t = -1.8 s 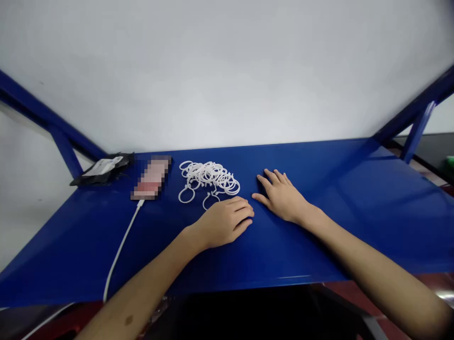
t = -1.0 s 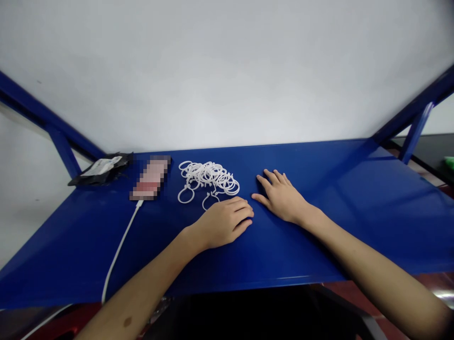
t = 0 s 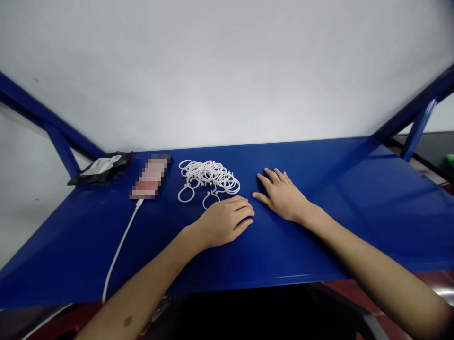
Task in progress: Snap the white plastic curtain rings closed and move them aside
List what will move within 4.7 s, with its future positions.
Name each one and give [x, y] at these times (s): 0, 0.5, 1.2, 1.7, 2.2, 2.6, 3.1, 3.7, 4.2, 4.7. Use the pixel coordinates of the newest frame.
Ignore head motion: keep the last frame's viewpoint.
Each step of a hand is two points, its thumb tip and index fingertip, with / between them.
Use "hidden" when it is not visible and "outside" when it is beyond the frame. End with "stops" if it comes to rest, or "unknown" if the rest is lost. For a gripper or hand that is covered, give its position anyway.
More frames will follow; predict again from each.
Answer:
white plastic curtain ring: hidden hidden hidden [242, 187] [242, 191] [241, 197] [242, 203] [276, 177] [281, 175] [281, 175]
left hand: [252, 219]/[254, 217] [252, 220]/[254, 218] [226, 188]/[225, 183] [238, 196]/[237, 196] [235, 191]/[233, 189] [238, 194]/[239, 195] [238, 201]/[240, 209] [230, 191]/[227, 191] [246, 203]/[242, 207] [237, 192]/[237, 194]

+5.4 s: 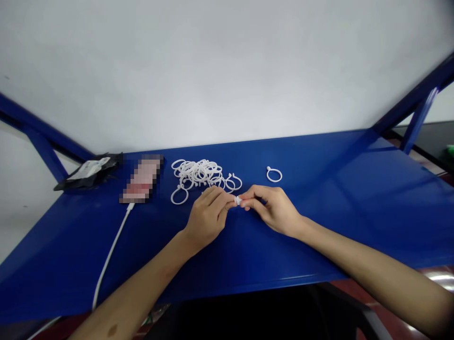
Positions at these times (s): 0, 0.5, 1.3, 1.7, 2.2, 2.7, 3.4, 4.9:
white plastic curtain ring: [238, 202] [238, 203] [275, 173] [282, 167] stops
white plastic curtain ring: [233, 183] [233, 183] [233, 183] [232, 186] [235, 185] [243, 192] [241, 198] [279, 168]
left hand: [233, 199]/[235, 205] [233, 200]/[235, 207] [233, 194]/[233, 192] [230, 193]/[230, 192] [233, 194]/[234, 193] [236, 199]/[241, 201] [233, 192]/[233, 193] [237, 201]/[237, 200]
right hand: [243, 200]/[240, 204] [244, 201]/[239, 207] [270, 165]/[269, 166] [278, 162]/[279, 165] [251, 178]/[248, 175] [245, 185]/[240, 183] [242, 192]/[242, 194] [244, 186]/[242, 185]

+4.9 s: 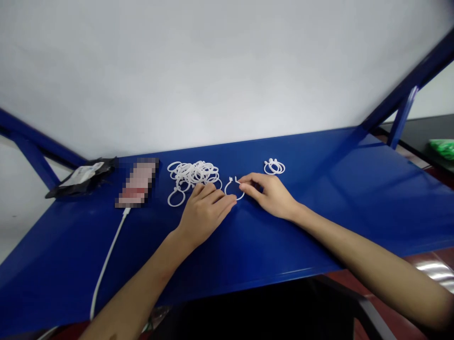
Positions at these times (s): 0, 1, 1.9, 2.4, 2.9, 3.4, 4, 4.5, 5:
white plastic curtain ring: [235, 190] [234, 204] [277, 163] [274, 166] [274, 166] [274, 166] hidden hidden hidden
white plastic curtain ring: hidden hidden hidden [232, 192] [234, 196] [234, 205] [249, 180] [274, 163] hidden
left hand: [234, 200]/[234, 200] [230, 200]/[231, 207] [206, 180]/[203, 180] [240, 205]/[235, 207] [228, 194]/[229, 195] [229, 202]/[230, 210] [213, 183]/[210, 178] [205, 180]/[204, 178] [207, 181]/[206, 181]
right hand: [240, 185]/[238, 185] [238, 203]/[237, 207] [273, 155]/[275, 156] [237, 193]/[237, 197] [238, 195]/[236, 195] [237, 205]/[239, 211] [249, 175]/[248, 175] [277, 153]/[278, 157] [242, 188]/[241, 183]

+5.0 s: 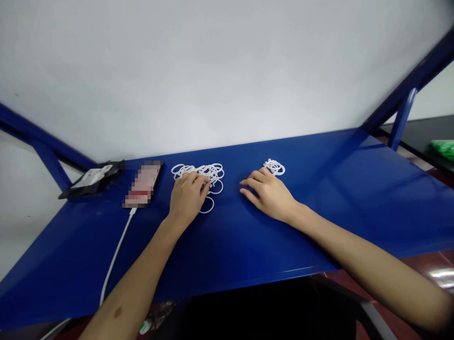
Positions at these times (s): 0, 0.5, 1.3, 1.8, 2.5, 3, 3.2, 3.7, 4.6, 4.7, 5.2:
white plastic curtain ring: hidden [232, 191] [232, 203] [270, 164] [272, 165] hidden hidden hidden hidden hidden hidden
white plastic curtain ring: hidden hidden hidden hidden hidden [238, 188] [237, 191] [235, 198] [270, 166] [271, 165] hidden
left hand: [208, 182]/[207, 183] [236, 201]/[235, 204] [227, 198]/[228, 209] [210, 182]/[210, 176] [214, 183]/[212, 183] [230, 196]/[236, 194] [233, 198]/[233, 198] [230, 195]/[232, 190] [199, 181]/[201, 176] [198, 181]/[198, 180] [232, 201]/[235, 201]
right hand: [242, 189]/[241, 184] [237, 189]/[234, 191] [241, 199]/[238, 206] [269, 156]/[267, 158] [266, 160]/[264, 161] [241, 188]/[237, 178] [243, 188]/[239, 183] [238, 197]/[242, 201] [267, 159]/[265, 160] [272, 157]/[270, 155] [240, 184]/[238, 185]

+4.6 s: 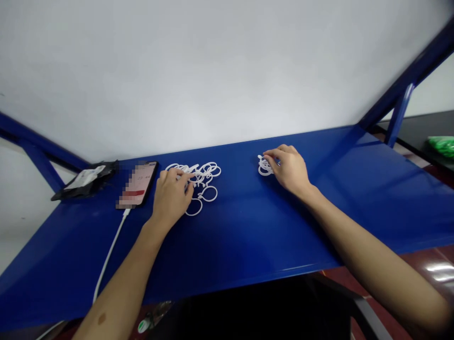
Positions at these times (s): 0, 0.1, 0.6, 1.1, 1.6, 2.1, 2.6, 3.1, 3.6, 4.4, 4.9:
white plastic curtain ring: hidden hidden [232, 192] [230, 193] [231, 201] [259, 164] [270, 157] stops
white plastic curtain ring: hidden hidden hidden hidden hidden hidden hidden [233, 187] [231, 197] [254, 168] [267, 164]
left hand: [195, 181]/[197, 175] [194, 180]/[194, 180] [228, 201]/[231, 201] [222, 191]/[223, 189] [224, 198]/[227, 203] [206, 181]/[206, 176] [211, 182]/[213, 181] [227, 196]/[230, 194] [224, 192]/[225, 190] [199, 177]/[193, 170] [198, 184]/[196, 186]
right hand: [263, 158]/[261, 158] [269, 155]/[266, 154] [235, 184]/[233, 184] [233, 192]/[233, 189] [234, 198]/[233, 204] [260, 157]/[256, 157] [268, 151]/[266, 151] [237, 185]/[234, 178] [233, 193]/[236, 196] [256, 162]/[255, 163] [270, 153]/[269, 152]

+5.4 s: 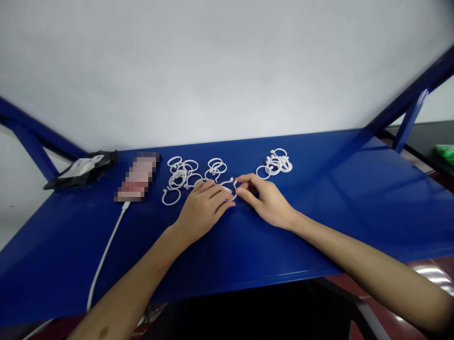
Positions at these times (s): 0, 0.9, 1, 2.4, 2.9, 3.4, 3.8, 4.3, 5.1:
white plastic curtain ring: [228, 191] [239, 195] [240, 195] [235, 196] [236, 202] [275, 159] [281, 157] hidden hidden
white plastic curtain ring: hidden [231, 199] [224, 185] [224, 185] [224, 185] [224, 185] [226, 180] [232, 196] [236, 198]
left hand: [234, 200]/[231, 201] [232, 200]/[228, 194] [236, 207]/[229, 194] [230, 192]/[231, 193] [233, 199]/[234, 203] [226, 193]/[225, 189] [224, 188]/[227, 186] [230, 192]/[229, 195] [230, 192]/[231, 196]
right hand: [237, 189]/[236, 182] [240, 188]/[232, 186] [241, 188]/[233, 186] [237, 193]/[236, 194] [241, 198]/[243, 207] [276, 152]/[273, 153] [283, 147]/[278, 149] [238, 191]/[238, 187] [240, 195]/[239, 198]

